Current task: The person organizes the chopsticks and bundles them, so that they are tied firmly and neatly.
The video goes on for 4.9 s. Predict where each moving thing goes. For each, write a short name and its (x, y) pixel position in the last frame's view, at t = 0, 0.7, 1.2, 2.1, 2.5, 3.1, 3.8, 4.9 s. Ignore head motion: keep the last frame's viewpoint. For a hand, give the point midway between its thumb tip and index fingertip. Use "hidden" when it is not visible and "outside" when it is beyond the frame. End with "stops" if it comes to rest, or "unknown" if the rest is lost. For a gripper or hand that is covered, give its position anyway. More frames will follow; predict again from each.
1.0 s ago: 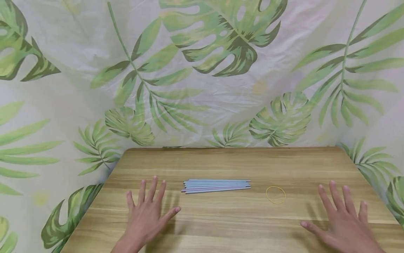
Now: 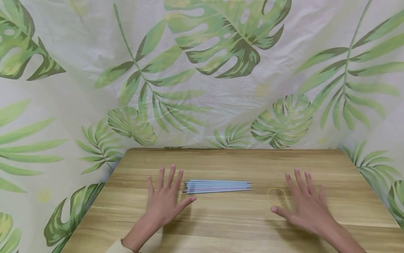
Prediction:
left hand: (182, 182) (190, 180) (194, 180) (196, 182) (197, 180) (198, 188) stops
right hand: (270, 189) (250, 182) (240, 182) (229, 181) (229, 182) (229, 185) (229, 189) (230, 190)

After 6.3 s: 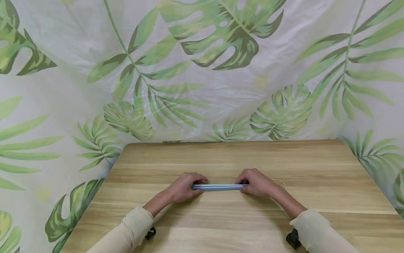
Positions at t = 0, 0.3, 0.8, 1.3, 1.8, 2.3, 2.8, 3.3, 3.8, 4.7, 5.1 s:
bundle of light blue chopsticks: (220, 187) (219, 189) (220, 190) (222, 186) (226, 188) (230, 184) (234, 183) (235, 184) stops
left hand: (199, 185) (198, 186) (199, 187) (198, 187) (201, 190) (205, 183) (209, 182) (215, 185) (215, 183) (215, 183) (218, 186)
right hand: (230, 187) (230, 188) (230, 189) (232, 187) (235, 190) (239, 189) (243, 185) (243, 186) stops

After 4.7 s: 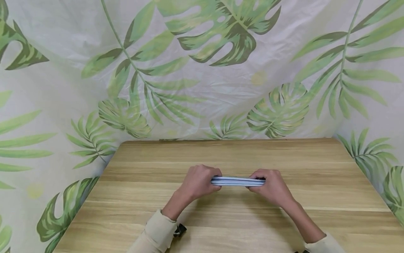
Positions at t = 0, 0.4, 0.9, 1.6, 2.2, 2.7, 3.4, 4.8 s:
right hand: (240, 185) (239, 187) (244, 172) (246, 169) (245, 170) (245, 169) (247, 168) (265, 170)

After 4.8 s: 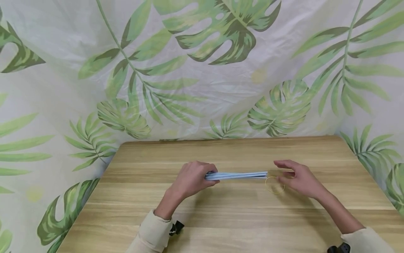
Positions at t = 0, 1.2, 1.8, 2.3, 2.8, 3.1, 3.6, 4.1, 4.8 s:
yellow rubber band: (275, 183) (275, 184) (278, 186) (273, 179) (264, 174) (261, 175) (256, 176) (257, 178) (251, 180)
right hand: (266, 169) (263, 176) (266, 180) (260, 169) (255, 170) (253, 173) (249, 178) (247, 175) (237, 189)

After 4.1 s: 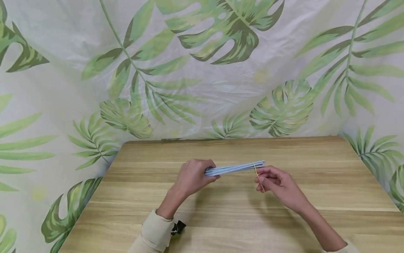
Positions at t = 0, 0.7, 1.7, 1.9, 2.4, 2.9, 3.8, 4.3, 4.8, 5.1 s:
bundle of light blue chopsticks: (232, 169) (231, 169) (234, 165) (235, 168) (236, 169) (235, 171) (236, 174) (237, 176) (237, 175) (236, 172)
right hand: (249, 175) (239, 189) (248, 170) (252, 169) (250, 168) (252, 169) (249, 173) (243, 181) (246, 178) (248, 172)

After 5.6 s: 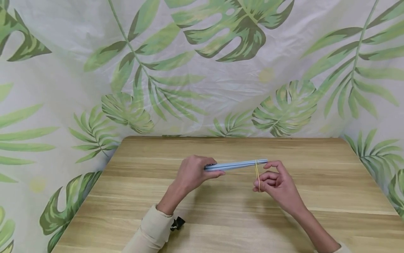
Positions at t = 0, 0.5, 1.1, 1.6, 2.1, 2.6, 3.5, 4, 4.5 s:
bundle of light blue chopsticks: (234, 165) (232, 164) (231, 158) (233, 164) (233, 167) (235, 170) (237, 173) stops
right hand: (251, 175) (242, 178) (249, 169) (251, 167) (251, 167) (246, 172) (246, 179) (249, 180) (254, 175)

